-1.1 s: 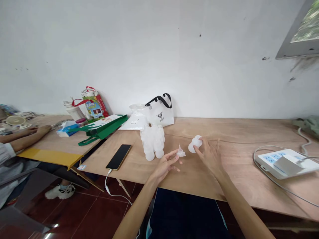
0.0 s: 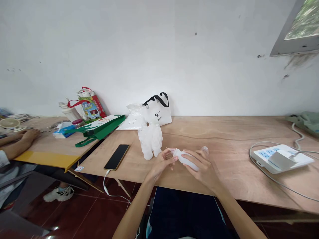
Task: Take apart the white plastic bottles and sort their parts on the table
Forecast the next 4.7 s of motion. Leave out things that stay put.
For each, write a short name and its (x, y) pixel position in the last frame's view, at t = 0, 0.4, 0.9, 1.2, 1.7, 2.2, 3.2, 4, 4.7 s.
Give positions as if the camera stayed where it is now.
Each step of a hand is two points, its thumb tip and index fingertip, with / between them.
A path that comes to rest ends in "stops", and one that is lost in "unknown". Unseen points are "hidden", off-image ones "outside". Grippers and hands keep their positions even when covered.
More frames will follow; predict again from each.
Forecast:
white plastic bottle: (187, 161) (192, 166) (187, 159) (189, 163) (191, 168) (191, 166) (189, 165) stops
translucent pointed nozzle top: (175, 153) (177, 158) (175, 154) (175, 157) (176, 162) (176, 161) (176, 159) (176, 158) (177, 157)
left hand: (180, 158)/(178, 151) (181, 165)/(180, 155) (180, 159)/(177, 153) (180, 164)/(178, 155) (182, 172)/(180, 159) (180, 159)/(177, 166) (181, 165)/(177, 153) (181, 163)/(180, 156) (181, 164)/(179, 154)
right hand: (187, 163)/(181, 157) (190, 159)/(183, 157) (187, 163)/(178, 161) (185, 166)/(181, 159) (189, 157)/(183, 162) (186, 168)/(183, 163) (186, 158)/(185, 159) (186, 157)/(186, 159) (186, 159)/(184, 155)

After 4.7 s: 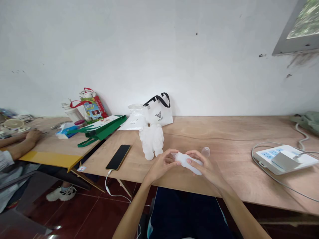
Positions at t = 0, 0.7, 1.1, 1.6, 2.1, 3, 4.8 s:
white plastic bottle: (190, 163) (204, 153) (195, 157) (202, 160) (190, 163) (176, 159) (139, 141)
translucent pointed nozzle top: (178, 157) (195, 147) (185, 151) (189, 155) (179, 157) (177, 154) hidden
clear plastic cap: (206, 151) (188, 161) (179, 166) (172, 150) (175, 156) (177, 152) hidden
left hand: (182, 164)/(180, 154) (183, 168)/(182, 154) (183, 172)/(183, 162) (175, 152)/(173, 146) (181, 160)/(176, 155) (179, 158)/(178, 148) (142, 145)/(136, 137)
right hand: (187, 159)/(185, 156) (201, 155)/(202, 149) (191, 161)/(190, 155) (197, 165)/(195, 156) (190, 166)/(187, 155) (179, 173)/(179, 161) (186, 164)/(185, 161)

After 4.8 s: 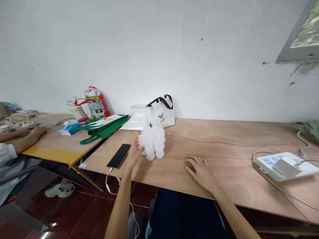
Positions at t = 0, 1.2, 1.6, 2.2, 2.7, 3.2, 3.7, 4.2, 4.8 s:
left hand: (144, 145)/(139, 137) (184, 168)/(185, 161) (184, 168)/(185, 161) (185, 167)/(185, 160) (185, 167)/(185, 160) (185, 168)/(183, 158) (186, 167)/(183, 153) (186, 168)/(184, 157) (186, 168)/(184, 157)
right hand: (187, 166)/(185, 163) (187, 167)/(185, 161) (187, 166)/(186, 161) (186, 167)/(189, 157) unknown

